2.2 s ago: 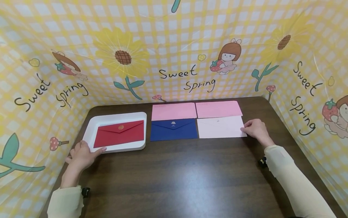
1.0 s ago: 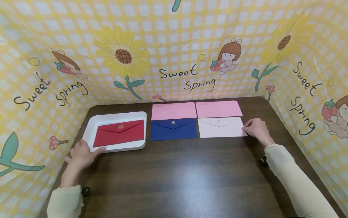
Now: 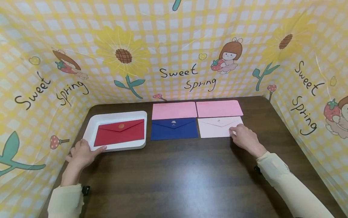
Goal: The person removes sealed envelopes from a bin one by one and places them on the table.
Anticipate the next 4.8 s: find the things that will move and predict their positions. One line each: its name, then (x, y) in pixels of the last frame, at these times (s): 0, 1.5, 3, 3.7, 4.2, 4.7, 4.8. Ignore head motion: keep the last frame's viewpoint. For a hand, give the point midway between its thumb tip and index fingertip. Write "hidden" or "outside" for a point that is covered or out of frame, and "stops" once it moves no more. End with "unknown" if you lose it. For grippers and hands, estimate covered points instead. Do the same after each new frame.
left hand: (89, 144) (89, 144) (95, 137) (100, 136) (103, 138) (105, 140) (105, 140)
right hand: (224, 132) (224, 131) (221, 129) (217, 129) (209, 128) (197, 129) (195, 130)

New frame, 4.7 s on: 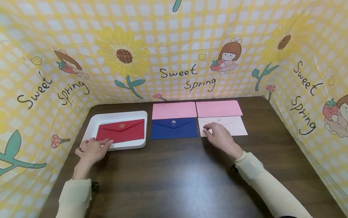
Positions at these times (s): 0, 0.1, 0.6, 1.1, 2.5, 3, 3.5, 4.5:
right hand: (197, 129) (195, 129) (185, 131) (171, 131) (133, 133) (133, 135) (132, 136) (130, 132)

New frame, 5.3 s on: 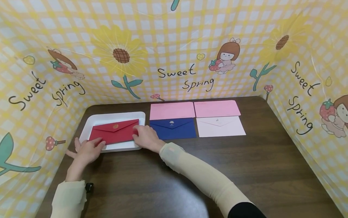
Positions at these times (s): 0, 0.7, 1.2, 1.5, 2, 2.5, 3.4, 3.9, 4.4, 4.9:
red envelope with gold seal: (114, 132) (115, 132) (116, 131) (116, 132) (117, 130) (118, 130) (119, 129) (120, 129) (121, 130) (123, 130)
left hand: (98, 140) (96, 139) (96, 138) (94, 137) (93, 137) (91, 136) (90, 136) (90, 135) (91, 135) (93, 135)
right hand: (128, 132) (128, 135) (128, 134) (130, 133) (132, 131) (133, 130) (136, 129) (137, 127) (140, 126) (141, 129)

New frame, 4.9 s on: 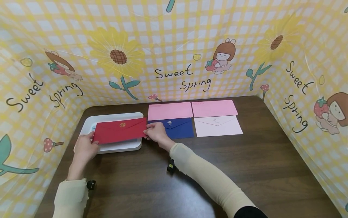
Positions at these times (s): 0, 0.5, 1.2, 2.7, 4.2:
red envelope with gold seal: (121, 131) (122, 131) (124, 131) (133, 132) (141, 130)
left hand: (91, 136) (92, 136) (95, 136) (97, 135) (89, 144)
right hand: (139, 129) (141, 130) (143, 129) (151, 129) (159, 128)

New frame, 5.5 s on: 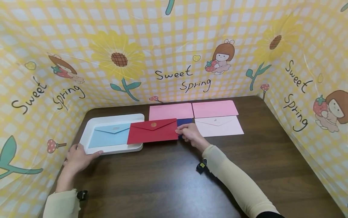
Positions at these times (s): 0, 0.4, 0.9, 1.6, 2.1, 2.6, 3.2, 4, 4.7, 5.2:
red envelope with gold seal: (153, 131) (155, 131) (156, 131) (161, 131) (163, 132) (165, 133) (168, 136) (172, 143) (172, 147) (172, 148)
right hand: (170, 130) (173, 130) (174, 130) (178, 131) (180, 131) (183, 133) (186, 136) (190, 141) (190, 145) (191, 145)

